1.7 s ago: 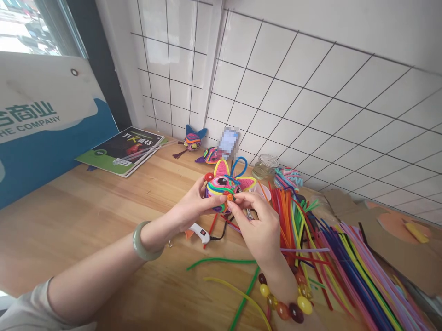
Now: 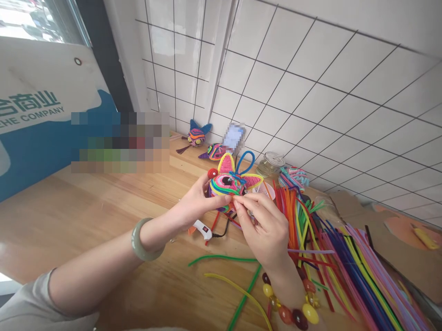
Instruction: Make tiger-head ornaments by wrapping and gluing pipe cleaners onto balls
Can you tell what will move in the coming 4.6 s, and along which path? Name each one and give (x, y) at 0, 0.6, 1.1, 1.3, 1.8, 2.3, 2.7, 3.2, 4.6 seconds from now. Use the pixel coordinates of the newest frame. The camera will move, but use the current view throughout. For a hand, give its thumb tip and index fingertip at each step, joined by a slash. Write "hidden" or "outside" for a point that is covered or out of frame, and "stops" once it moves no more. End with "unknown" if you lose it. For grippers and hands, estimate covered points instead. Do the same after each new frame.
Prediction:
multicolored tiger-head ornament with pink and yellow ears: (227, 188) (227, 187) (227, 186) (228, 187) (227, 187) (223, 186) (206, 167) (201, 163) (196, 157)
white hot glue gun: (198, 225) (198, 225) (198, 225) (198, 225) (198, 225) (198, 225) (198, 225) (198, 225) (182, 218)
left hand: (235, 196)/(228, 181) (234, 194)/(225, 180) (234, 195)/(227, 180) (231, 191)/(227, 177) (234, 196)/(223, 178) (231, 195)/(220, 176) (214, 171)/(203, 155) (210, 167)/(200, 151) (203, 158)/(196, 146)
right hand: (240, 203)/(231, 199) (240, 202)/(234, 202) (241, 201)/(234, 201) (243, 202)/(235, 201) (241, 202)/(235, 200) (235, 202)/(231, 206) (233, 197)/(236, 197) (215, 212)/(213, 207) (195, 225)/(205, 232)

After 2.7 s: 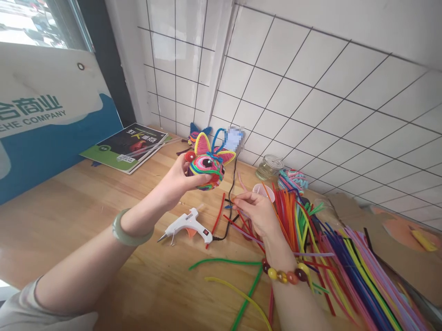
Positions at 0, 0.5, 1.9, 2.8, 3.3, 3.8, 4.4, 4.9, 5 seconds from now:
multicolored tiger-head ornament with pink and yellow ears: (207, 170) (202, 166) (197, 160) (198, 161) (203, 164) stops
small orange pipe cleaner coil: (232, 200) hidden hidden hidden hidden hidden (212, 211) stops
white hot glue gun: (188, 222) (188, 222) (187, 221) (253, 193) stops
left hand: (215, 175)/(204, 158) (211, 170)/(201, 154) (204, 161)/(197, 149) (205, 163)/(197, 151) (210, 166)/(200, 153) stops
right hand: (233, 199)/(236, 200) (215, 215)/(213, 209) (195, 228)/(205, 235) (250, 206)/(242, 210) (245, 207)/(241, 207) (245, 207)/(241, 203) (245, 207)/(242, 208) stops

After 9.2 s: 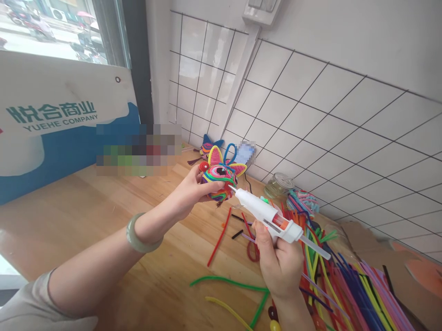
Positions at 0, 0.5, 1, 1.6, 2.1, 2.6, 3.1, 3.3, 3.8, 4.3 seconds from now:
multicolored tiger-head ornament with pink and yellow ears: (219, 179) (218, 179) (218, 180) (220, 181) (219, 180) (219, 180) (220, 181) (219, 181) (218, 180) (197, 159)
white hot glue gun: (267, 214) (267, 214) (267, 215) (267, 215) (267, 214) (267, 214) (267, 214) (267, 215) (281, 209) (236, 218)
left hand: (228, 182)/(219, 169) (227, 181)/(217, 168) (226, 181)/(218, 168) (228, 183)/(220, 170) (227, 182)/(220, 169) (228, 182)/(220, 169) (228, 182)/(221, 170) (226, 181)/(219, 169) (225, 180)/(218, 168) (204, 156)/(198, 148)
right hand: (259, 225)/(253, 230) (260, 225)/(255, 229) (260, 226)/(256, 227) (260, 226)/(256, 230) (259, 226)/(257, 224) (260, 226)/(257, 221) (259, 225)/(256, 228) (260, 225)/(256, 224) (275, 218)/(262, 228) (241, 220)/(237, 234)

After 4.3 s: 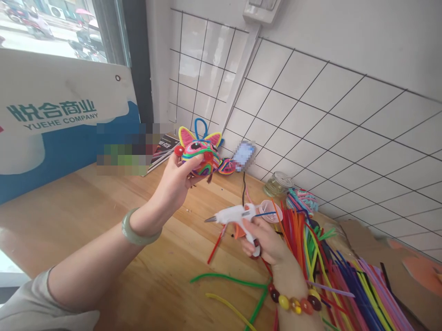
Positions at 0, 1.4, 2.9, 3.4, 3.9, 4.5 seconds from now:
multicolored tiger-head ornament with pink and yellow ears: (198, 157) (229, 189) (240, 200) stops
white hot glue gun: (236, 216) (200, 238) stops
left hand: (205, 154)/(199, 147) (235, 189)/(227, 177) (251, 216)/(235, 191) (249, 216)/(235, 192) (250, 217)/(237, 196) (250, 216)/(238, 197)
right hand: (241, 218)/(237, 231) (248, 212)/(244, 213) (251, 218)/(251, 222) (248, 219)/(252, 222) stops

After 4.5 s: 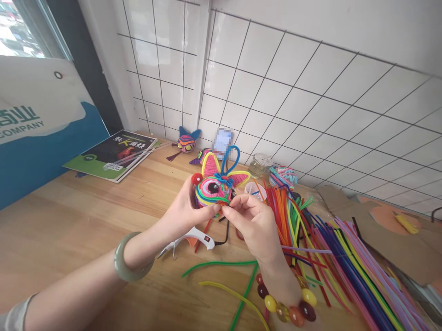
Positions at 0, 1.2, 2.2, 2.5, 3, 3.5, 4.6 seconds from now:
multicolored tiger-head ornament with pink and yellow ears: (213, 191) (212, 195) (209, 189) (208, 189) (206, 183) (200, 175) (213, 187)
small orange pipe cleaner coil: (222, 204) (217, 194) (214, 188) (213, 190) (211, 184) (207, 184) hidden
left hand: (224, 203)/(212, 186) (212, 182)/(217, 183) (201, 176)/(211, 178) (202, 178)/(206, 177) (199, 175)/(205, 173) (194, 175)/(196, 159) (205, 192)/(208, 166)
right hand: (223, 206)/(230, 208) (228, 199)/(225, 193) (218, 211)/(225, 181) (216, 210)/(213, 188) (222, 206)/(233, 176) (215, 205)/(229, 176) (221, 201)/(233, 177)

